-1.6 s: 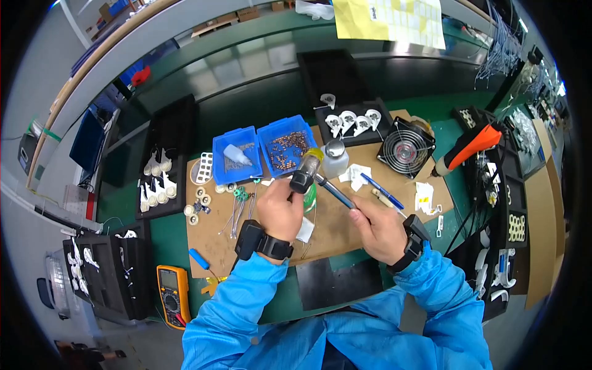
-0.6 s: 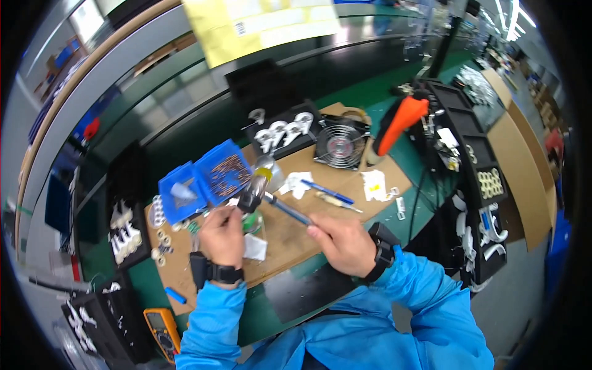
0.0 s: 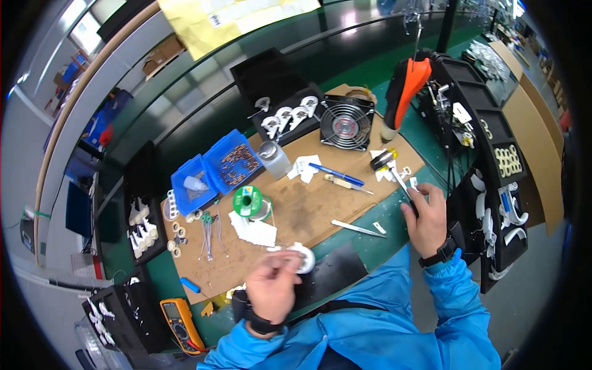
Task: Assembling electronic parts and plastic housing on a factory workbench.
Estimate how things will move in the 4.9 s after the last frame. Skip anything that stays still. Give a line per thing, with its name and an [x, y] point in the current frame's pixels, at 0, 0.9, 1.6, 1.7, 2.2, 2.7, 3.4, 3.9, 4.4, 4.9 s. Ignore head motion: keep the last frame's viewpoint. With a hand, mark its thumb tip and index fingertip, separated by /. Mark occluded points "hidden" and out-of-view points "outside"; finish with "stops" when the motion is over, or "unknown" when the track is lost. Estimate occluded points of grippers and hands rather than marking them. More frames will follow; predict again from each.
small mallet with yellow and black head: [403, 186] [410, 198] stops
white plastic housing with spoked opening: [300, 258] [324, 253] [324, 286] [324, 291] [318, 302] [325, 299] [328, 293] [330, 293] [330, 292] [327, 297]
left hand: [294, 259]/[295, 262] [286, 222]/[283, 221] [305, 298]/[307, 287] [308, 303]/[311, 294] [303, 309]/[309, 302] [312, 310]/[314, 303] [314, 304]/[318, 298] [315, 303]/[325, 302] [313, 299]/[326, 300] [313, 305]/[320, 300]
right hand: [403, 212]/[408, 197] [326, 275]/[324, 241] [331, 304]/[320, 268] [330, 305]/[320, 275] [334, 292]/[333, 310] [342, 288]/[338, 303] [345, 281]/[344, 298] [346, 277]/[342, 296] [346, 274]/[343, 296] [342, 289]/[343, 298]

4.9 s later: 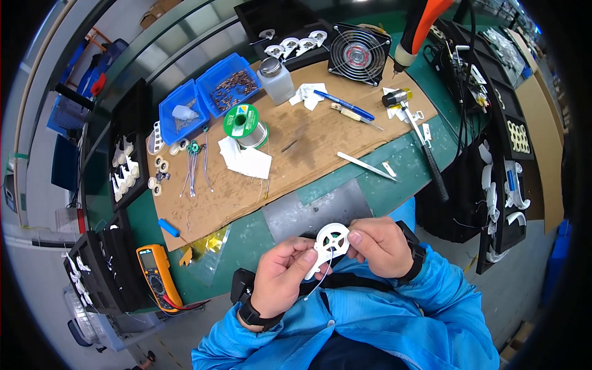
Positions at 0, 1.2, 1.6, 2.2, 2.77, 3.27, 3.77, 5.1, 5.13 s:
left hand: [313, 254]/[321, 248] [321, 267]/[325, 256] [320, 266]/[322, 257] [315, 266]/[317, 257] [315, 264]/[311, 255] [312, 263]/[310, 256] [302, 253]/[310, 252] [321, 245]/[299, 207] [320, 243]/[301, 208]
right hand: [349, 235]/[348, 248] [352, 237]/[337, 225] [353, 239]/[337, 226] [348, 240]/[335, 227] [345, 238]/[334, 225] [347, 238]/[334, 229] [343, 237]/[334, 238] [351, 215]/[337, 205] [350, 215]/[336, 205]

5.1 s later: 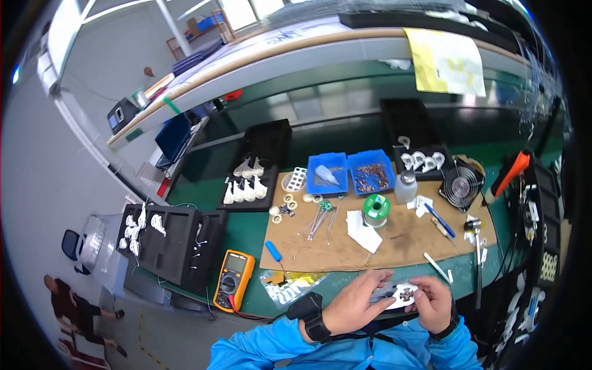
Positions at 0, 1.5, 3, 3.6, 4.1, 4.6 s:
white plastic housing with spoked opening: [402, 295] [411, 138] stops
white plastic housing with cream disc: [157, 223] [157, 223] [157, 223] [157, 223] [157, 223] [140, 219]
left hand: [392, 303]/[392, 276] [323, 305]/[321, 301] [322, 303]/[321, 299] [318, 297]/[316, 285] [147, 235]/[147, 236] [141, 224]/[136, 227]
right hand: [416, 292]/[410, 283] [422, 152]/[426, 148] [421, 131]/[422, 130] [409, 211]/[422, 220] [410, 290]/[411, 299] [391, 300]/[398, 306]

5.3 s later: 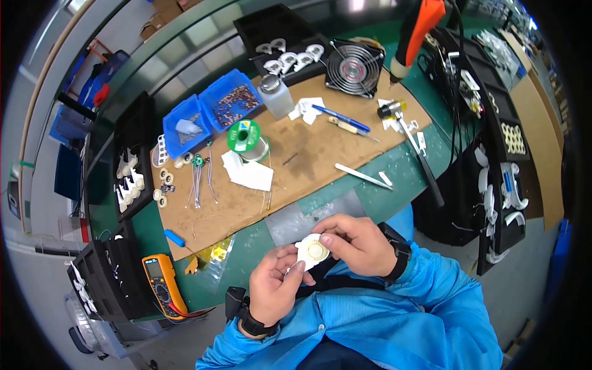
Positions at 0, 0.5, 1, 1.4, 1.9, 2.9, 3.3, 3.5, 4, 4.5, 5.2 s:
white plastic housing with cream disc: [311, 252] [331, 254] [317, 268] [308, 285] [313, 289] [329, 295] [331, 294] [329, 296] [324, 300] [310, 264] [317, 239]
small blue circuit board with yellow backing: [191, 265] [191, 265] [191, 265] [191, 265] [180, 277] [275, 281] [278, 281] [280, 283] [277, 281] [242, 274] hidden
blue cylindrical battery: [175, 238] [175, 238] [175, 238] [175, 238] [190, 259] hidden hidden hidden hidden [254, 259] [329, 271]
left hand: [302, 266]/[297, 248] [306, 268]/[308, 255] [300, 274]/[313, 266] [292, 289]/[288, 279] [172, 276]/[173, 271] [256, 269]/[277, 266] [267, 272]/[277, 268] [271, 274]/[276, 269] [268, 270]/[272, 264] [229, 258]/[236, 257] [287, 274]/[275, 269]
right hand: [324, 240]/[317, 232] [344, 240]/[337, 234] [333, 253]/[326, 243] [306, 292]/[303, 283] [289, 270]/[289, 270] [305, 283]/[302, 276] [297, 282]/[297, 279] [293, 284]/[294, 283] [289, 284]/[288, 275] [316, 281]/[293, 249] [336, 244]/[303, 237]

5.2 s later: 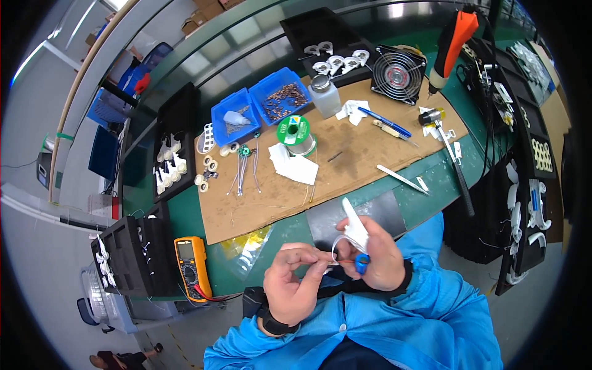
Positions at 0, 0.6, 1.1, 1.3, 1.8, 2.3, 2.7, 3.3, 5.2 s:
white plastic housing with cream disc: [355, 229] [331, 278] [329, 283] [330, 278] [334, 266] hidden hidden hidden hidden
blue cylindrical battery: [362, 263] [355, 261] [350, 259] [351, 256] hidden hidden hidden hidden hidden
left hand: [321, 263]/[311, 256] [316, 256]/[304, 251] [289, 263]/[303, 255] [312, 269]/[312, 262] [307, 259]/[304, 254] [333, 227]/[343, 222] [355, 226]/[361, 222] [368, 240]/[370, 239] [322, 260]/[322, 258]
right hand: [372, 235]/[341, 228] [331, 301]/[322, 265] [333, 269]/[334, 260] [335, 267]/[334, 251] [331, 280]/[340, 249] [459, 282]/[430, 236] [439, 204]/[437, 176] [405, 166]/[410, 151] unknown

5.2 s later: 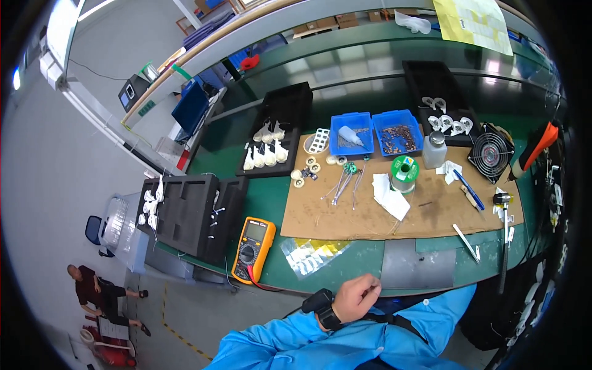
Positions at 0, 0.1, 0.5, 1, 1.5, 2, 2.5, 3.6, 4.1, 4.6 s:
white plastic housing with cream disc: hidden hidden hidden hidden [340, 282] [326, 272] [311, 267] [326, 276] [332, 260] [339, 260]
small blue circuit board with yellow backing: hidden hidden hidden hidden [362, 281] [336, 271] [356, 244] [337, 278] [349, 260] [360, 260]
blue cylindrical battery: hidden hidden hidden hidden [395, 274] [383, 259] [371, 246] [394, 212] [366, 195] [365, 195]
left hand: [378, 287]/[378, 286] [379, 288]/[378, 287] [377, 291]/[377, 290] [376, 291]/[379, 286] [335, 258]/[355, 261] [325, 258]/[337, 264] [323, 262]/[326, 262] [345, 284]/[343, 282] [345, 256]/[350, 254] [357, 260]/[359, 257]

